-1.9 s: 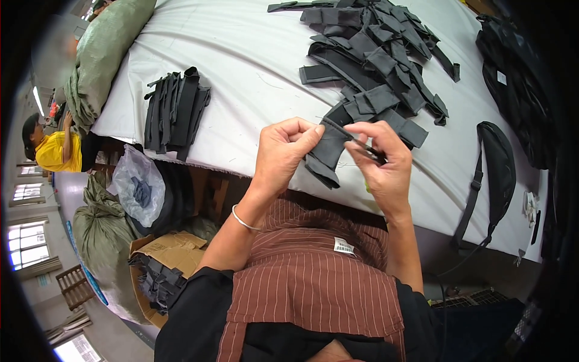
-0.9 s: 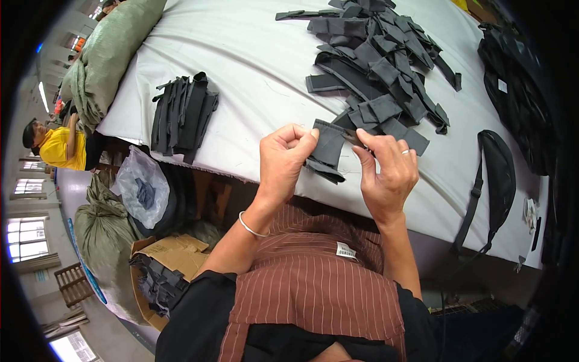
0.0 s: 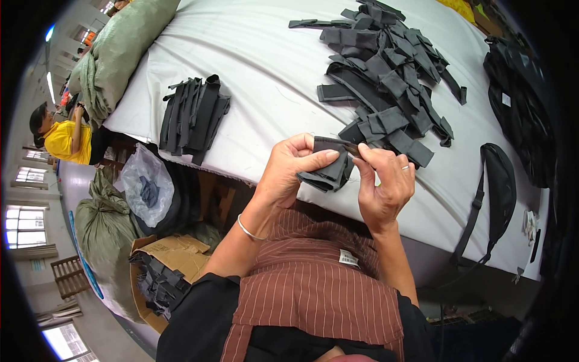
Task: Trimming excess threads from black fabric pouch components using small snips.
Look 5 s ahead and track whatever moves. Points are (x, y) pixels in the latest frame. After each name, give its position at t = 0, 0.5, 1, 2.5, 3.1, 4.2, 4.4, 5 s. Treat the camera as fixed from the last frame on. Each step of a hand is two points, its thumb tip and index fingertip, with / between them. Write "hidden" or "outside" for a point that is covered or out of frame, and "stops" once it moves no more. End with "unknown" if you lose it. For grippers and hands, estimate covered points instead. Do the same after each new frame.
thread snips with yellow-green ribbon: (357, 152) (368, 165) (360, 179) (340, 196) (365, 167) (394, 145) (415, 126) (401, 127)
black fabric pouch strip: (329, 165) (325, 175) (309, 144) (335, 155) (335, 153) (345, 156) (358, 154) (344, 156)
left hand: (333, 153)/(323, 152) (330, 161)/(324, 153) (310, 161)/(299, 159) (327, 158)/(332, 150) (335, 168)/(332, 155) (339, 188)/(337, 175) (339, 202)/(338, 188) (349, 174)/(349, 152)
right hand: (353, 157)/(361, 147) (355, 164)/(363, 155) (349, 185)/(349, 171) (339, 190)/(331, 181) (355, 167)/(362, 158) (367, 143)/(374, 138) (391, 122)/(390, 127) (373, 129)/(374, 133)

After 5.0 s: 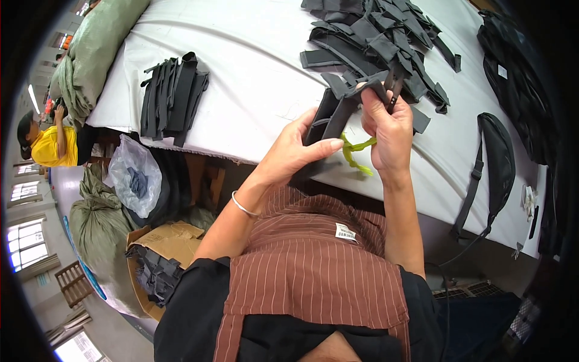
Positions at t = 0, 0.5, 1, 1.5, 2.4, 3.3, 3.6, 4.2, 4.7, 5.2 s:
thread snips with yellow-green ribbon: (394, 89) (371, 108) (368, 161) (357, 164) (355, 166) (356, 167) (355, 167) hidden hidden hidden
black fabric pouch strip: (333, 122) (320, 136) (328, 145) (331, 146) (332, 146) (335, 146) (331, 147) stops
left hand: (339, 140)/(338, 118) (334, 134)/(319, 112) (342, 136)/(329, 117) stops
right hand: (363, 92)/(364, 96) (351, 108)/(350, 99) (364, 163)/(365, 152) (360, 168)/(361, 163) (363, 168)/(361, 163) (363, 168)/(362, 164) (365, 168)/(362, 164) (355, 169)/(348, 163) stops

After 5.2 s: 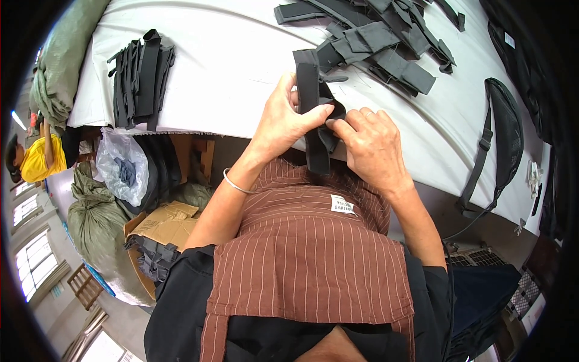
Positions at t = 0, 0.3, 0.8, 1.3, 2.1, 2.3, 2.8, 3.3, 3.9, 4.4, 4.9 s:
thread snips with yellow-green ribbon: hidden hidden hidden hidden hidden hidden hidden (334, 132) (368, 127) (365, 117) (377, 62)
black fabric pouch strip: (317, 112) (316, 112) (317, 114) (315, 113) (313, 114) (312, 115) (311, 115) (311, 113) (161, 65) (139, 79) (139, 80)
left hand: (331, 107)/(314, 80) (331, 107)/(313, 81) (330, 110)/(316, 83) (326, 109)/(312, 84) (324, 111)/(309, 85) (325, 113)/(309, 87) (325, 112)/(308, 87) (316, 108)/(305, 82) (172, 54)/(161, 31) (163, 47)/(148, 36) (363, 213)/(377, 205)
right hand: (346, 135)/(337, 127) (347, 135)/(340, 128) (346, 137)/(338, 130) (342, 136)/(338, 133) (342, 138)/(340, 137) (343, 139)/(340, 138) (339, 138)/(337, 136) (343, 140)/(338, 131) (371, 136)/(364, 120) (369, 123)/(365, 108) (363, 68)/(371, 43)

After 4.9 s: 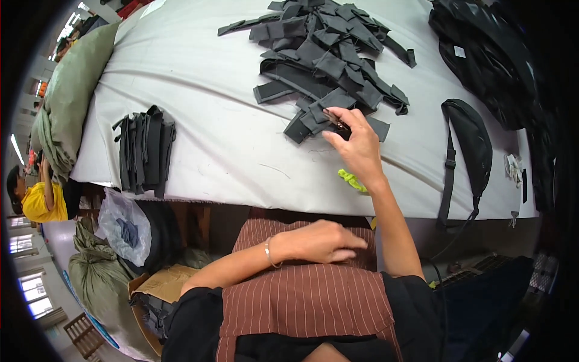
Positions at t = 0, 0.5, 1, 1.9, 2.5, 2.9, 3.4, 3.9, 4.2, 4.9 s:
thread snips with yellow-green ribbon: (339, 125) (358, 93) (317, 176) (329, 111) (334, 148) (313, 156) (313, 157) (326, 149) (355, 117) (312, 177)
black fabric pouch strip: hidden (341, 112) (293, 135) (278, 161) (280, 182) (284, 184) (291, 188) (294, 183) (319, 176) (298, 161)
left hand: (348, 253)/(360, 245) (317, 163)/(324, 146) (294, 120)/(295, 116) (297, 149)/(274, 139) (279, 170)/(277, 155) (275, 175)/(278, 156) (284, 177)/(286, 159) (291, 178)/(293, 156) (305, 204)/(308, 170) (290, 183)/(293, 170)
right hand: (329, 132)/(332, 109) (351, 97)/(357, 88) (314, 176)/(311, 155) (312, 119)/(311, 102) (317, 148)/(319, 136) (308, 161)/(308, 145) (305, 161)/(308, 148) (307, 152)/(312, 139) (329, 123)/(332, 110) (310, 181)/(309, 171)

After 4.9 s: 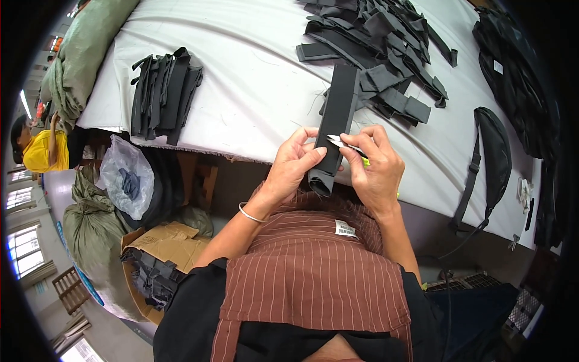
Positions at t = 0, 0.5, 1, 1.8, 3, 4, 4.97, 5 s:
thread snips with yellow-green ribbon: (347, 146) (345, 142) (360, 148) (354, 138) (345, 154) (342, 165) (333, 143) (331, 145)
black fabric pouch strip: (336, 127) (340, 133) (322, 124) (308, 117) (310, 119) (311, 118) (305, 120) (307, 121)
left hand: (324, 148)/(328, 135) (326, 151)/(329, 138) (314, 138)/(321, 125) (313, 137)/(309, 118) (311, 133)/(312, 129) (308, 143)/(318, 115) (311, 148)/(311, 131) (313, 149)/(312, 131)
right hand: (345, 150)/(346, 138) (342, 143)/(346, 135) (354, 151)/(359, 141) (326, 145)/(331, 143) (336, 158)/(341, 148) (339, 170)/(325, 156) (331, 147)/(328, 130) (331, 146)/(325, 129)

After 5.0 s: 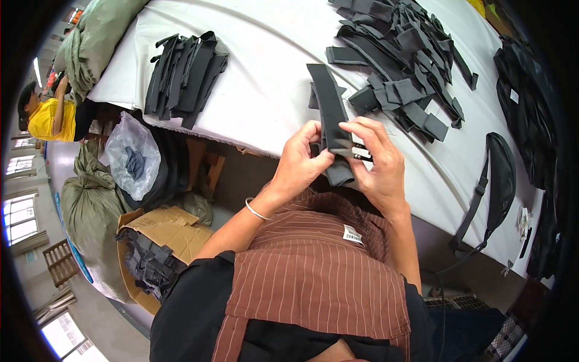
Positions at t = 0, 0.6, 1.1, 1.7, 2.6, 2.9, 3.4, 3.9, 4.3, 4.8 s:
thread snips with yellow-green ribbon: (353, 150) (410, 119) (369, 152) (359, 148) (358, 142) (358, 143) (393, 150) (355, 162) (367, 141) (376, 155)
black fabric pouch strip: (331, 123) (350, 139) (341, 137) (344, 145) (339, 136) (340, 135) (298, 77) (325, 124) (322, 122) (318, 126)
left hand: (334, 151)/(335, 134) (336, 163)/(340, 150) (331, 147)/(331, 136) (335, 152)/(334, 139) (332, 152)/(332, 140) (331, 152)/(331, 141) (304, 128)/(299, 122) (325, 150)/(306, 106) (331, 136)/(335, 126) (332, 133)/(333, 124)
right hand: (352, 151)/(350, 133) (384, 116)/(383, 115) (363, 155)/(369, 144) (357, 151)/(363, 142) (357, 147)/(364, 139) (355, 148)/(362, 140) (373, 153)/(388, 138) (351, 162)/(345, 148) (346, 147)/(351, 149) (356, 155)/(357, 139)

